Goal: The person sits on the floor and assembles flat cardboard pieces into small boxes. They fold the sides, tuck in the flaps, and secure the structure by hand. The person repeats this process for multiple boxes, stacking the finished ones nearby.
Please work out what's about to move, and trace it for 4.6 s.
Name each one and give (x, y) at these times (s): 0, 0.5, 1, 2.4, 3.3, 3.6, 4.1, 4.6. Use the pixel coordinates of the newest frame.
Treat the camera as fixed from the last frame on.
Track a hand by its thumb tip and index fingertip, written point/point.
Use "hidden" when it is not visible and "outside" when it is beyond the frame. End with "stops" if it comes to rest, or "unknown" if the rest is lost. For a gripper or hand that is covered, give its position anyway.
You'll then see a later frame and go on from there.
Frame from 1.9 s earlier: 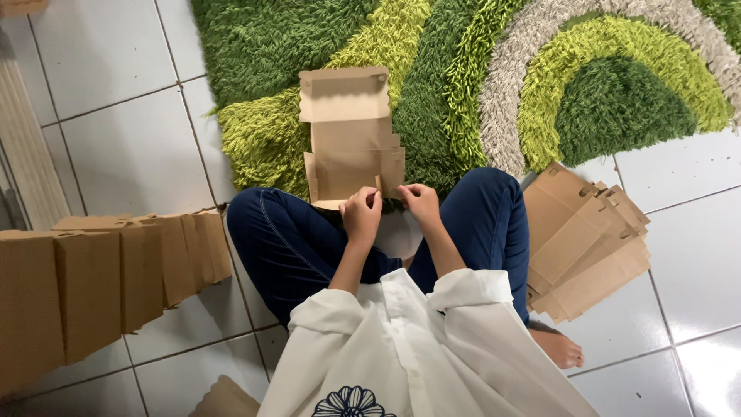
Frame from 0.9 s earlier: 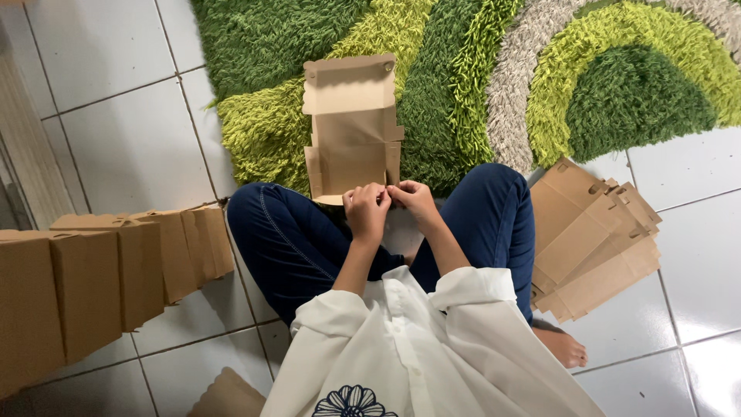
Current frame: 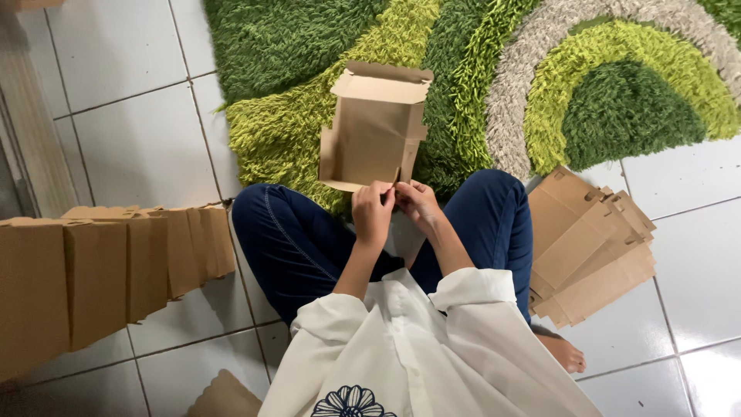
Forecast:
left hand: (390, 189)/(386, 190) (392, 190)/(392, 195) (391, 185)/(391, 185) (403, 176)/(400, 166) (406, 175)/(408, 171) (407, 178)/(408, 173) (403, 179)/(405, 174) (356, 168)/(357, 149)
right hand: (395, 185)/(402, 190) (396, 182)/(407, 190) (398, 179)/(402, 186) (411, 175)/(415, 174) (407, 183)/(412, 191) stops

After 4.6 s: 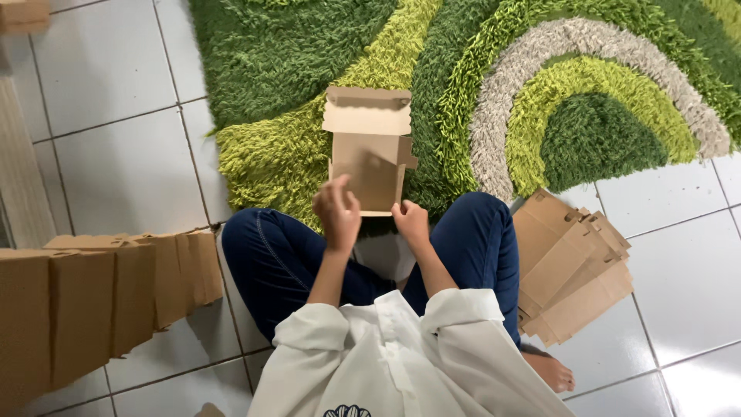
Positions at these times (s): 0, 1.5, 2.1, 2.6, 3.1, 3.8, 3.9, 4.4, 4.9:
small brown cardboard box: (368, 152) (366, 167) (367, 162) (367, 160) (365, 161) (363, 165) stops
left hand: (347, 196)/(348, 178) (352, 215)/(333, 192) (341, 184)/(336, 175) (332, 179)/(331, 173) (331, 180)/(327, 171) (332, 181)/(324, 170) (332, 183)/(325, 170) stops
right hand: (396, 207)/(402, 218) (420, 193)/(419, 214) (323, 153)/(343, 141) (331, 152)/(336, 150) (338, 160)/(337, 154) (335, 175)/(338, 170) stops

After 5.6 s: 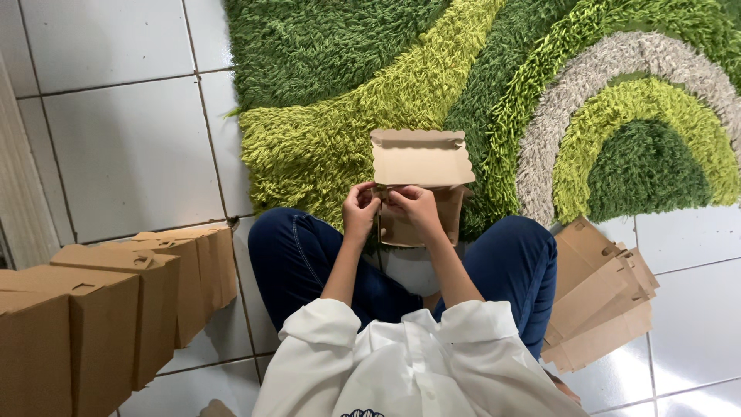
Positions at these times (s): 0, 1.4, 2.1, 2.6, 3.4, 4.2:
small brown cardboard box: (421, 186) (420, 186) (420, 186) (419, 187) (445, 182) (426, 187)
left hand: (380, 198)/(375, 182) (386, 204)/(383, 196) (390, 188)/(383, 189) (377, 192)/(375, 194) (483, 213)/(454, 194) (444, 241)/(454, 224)
right hand: (388, 194)/(390, 192) (388, 195)/(390, 189) (455, 213)/(467, 203) (454, 219)/(463, 212) (466, 211)/(463, 208) (460, 215)/(456, 218)

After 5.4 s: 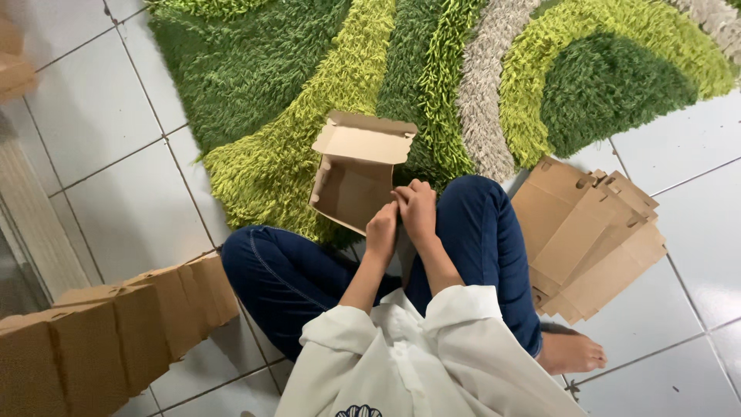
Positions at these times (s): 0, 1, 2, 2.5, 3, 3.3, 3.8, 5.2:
left hand: (396, 212)/(401, 209) (384, 191)/(384, 190) (373, 192)/(372, 187) (375, 190)/(373, 187) (382, 191)/(380, 188) (384, 191)/(383, 189) (389, 188)/(381, 186) (361, 181)/(361, 176)
right hand: (402, 187)/(407, 189) (389, 196)/(404, 194) (392, 197)/(392, 198) (392, 195)/(393, 197) (395, 191)/(396, 193) (394, 189)/(395, 192) (395, 186)/(397, 191) (401, 190)/(405, 199)

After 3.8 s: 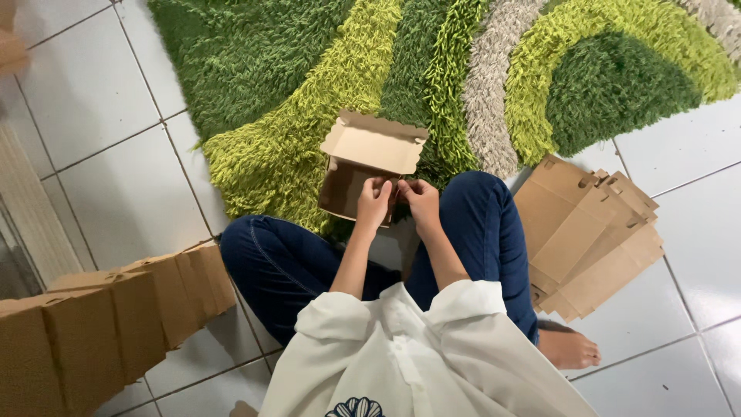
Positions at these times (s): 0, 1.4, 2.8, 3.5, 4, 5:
small brown cardboard box: (368, 167) (373, 166) (372, 165) (370, 167) (371, 167) (376, 180)
left hand: (392, 181)/(384, 180) (364, 174)/(364, 168) (334, 173)/(335, 179) (334, 209)/(341, 211) (330, 203)/(313, 193) (342, 210)/(343, 210)
right hand: (398, 180)/(400, 185) (404, 184)/(407, 194) (400, 180)/(405, 191) (406, 150)/(411, 140) (434, 173)/(440, 151) (363, 203)/(368, 202)

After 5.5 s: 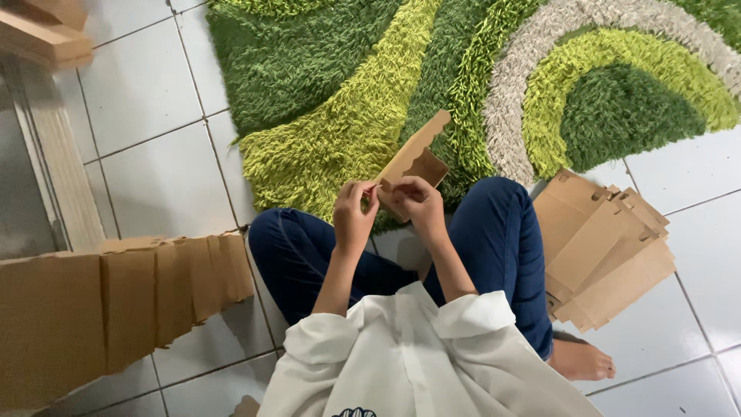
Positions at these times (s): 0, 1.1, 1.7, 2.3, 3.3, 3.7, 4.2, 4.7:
small brown cardboard box: (411, 169) (403, 173) (396, 146) stops
left hand: (373, 190)/(374, 188) (360, 203)/(357, 202) (377, 186)/(373, 184) (384, 191)/(380, 189) (387, 195)/(381, 194) (386, 194)/(384, 194) (390, 193)/(388, 190) (386, 206)/(389, 188)
right hand: (394, 193)/(395, 187) (412, 210)/(428, 208) (409, 187)/(411, 185) (400, 192)/(402, 187) (396, 195)/(395, 192) stops

